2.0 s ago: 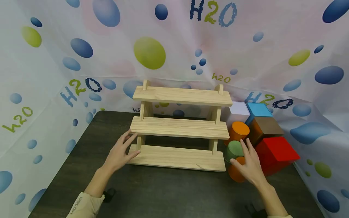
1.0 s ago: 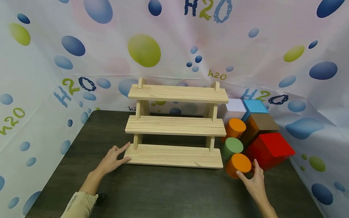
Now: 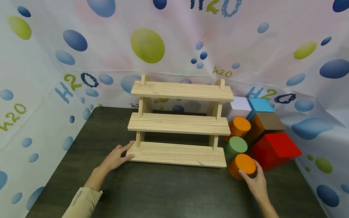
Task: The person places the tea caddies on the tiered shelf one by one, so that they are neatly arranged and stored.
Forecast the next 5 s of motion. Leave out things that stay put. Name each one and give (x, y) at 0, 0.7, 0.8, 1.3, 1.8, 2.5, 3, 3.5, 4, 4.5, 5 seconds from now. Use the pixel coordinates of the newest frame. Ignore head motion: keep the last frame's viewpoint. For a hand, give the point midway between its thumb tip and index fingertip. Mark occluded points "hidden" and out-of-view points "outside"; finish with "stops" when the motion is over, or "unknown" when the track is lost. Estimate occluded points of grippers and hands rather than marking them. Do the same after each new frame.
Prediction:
short orange round tea caddy: (242, 166) (244, 159) (240, 158) (213, 151) (188, 149) (162, 148) (155, 147) (150, 147) (147, 146) stops
right hand: (247, 165) (248, 158) (245, 156) (216, 149) (189, 146) (162, 146) (154, 144) (150, 143) (147, 143) stops

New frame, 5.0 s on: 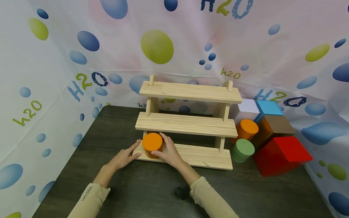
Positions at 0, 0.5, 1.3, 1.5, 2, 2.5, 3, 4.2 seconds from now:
right hand: (154, 142) (165, 143) (189, 145) (198, 146) (221, 149) (241, 149) (251, 152) (248, 149)

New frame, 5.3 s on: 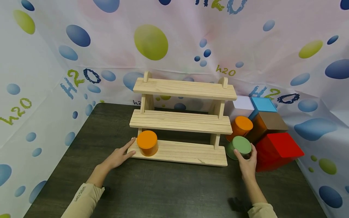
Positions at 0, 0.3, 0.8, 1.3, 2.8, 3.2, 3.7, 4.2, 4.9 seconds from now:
green round tea caddy: (239, 148) (241, 149) (241, 150) (227, 151) (183, 146) (176, 146) (172, 145) stops
right hand: (243, 146) (246, 147) (247, 149) (232, 149) (186, 144) (178, 143) (174, 143) stops

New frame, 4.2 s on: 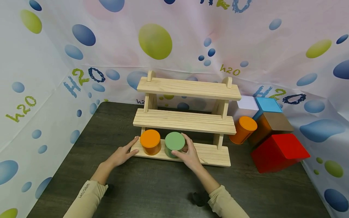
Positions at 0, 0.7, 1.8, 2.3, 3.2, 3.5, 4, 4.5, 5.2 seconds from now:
right hand: (176, 142) (176, 143) (200, 143) (216, 144) (240, 139) (244, 138) (247, 133) (247, 131) (249, 127)

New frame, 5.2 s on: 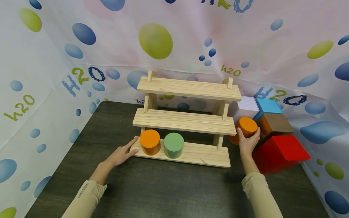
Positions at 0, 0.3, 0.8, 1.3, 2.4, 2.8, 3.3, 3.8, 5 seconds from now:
tall orange round tea caddy: (243, 131) (243, 131) (243, 133) (244, 135) (246, 135) (247, 140) (239, 143) (225, 145) (203, 144)
right hand: (249, 128) (249, 127) (250, 129) (251, 131) (253, 131) (254, 136) (246, 139) (233, 141) (208, 141)

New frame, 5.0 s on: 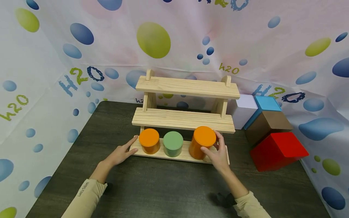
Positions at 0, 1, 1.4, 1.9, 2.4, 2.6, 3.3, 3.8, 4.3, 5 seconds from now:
right hand: (207, 139) (204, 140) (208, 139) (234, 132) (271, 132) (282, 136) (304, 150) (298, 152) (295, 152) (294, 145)

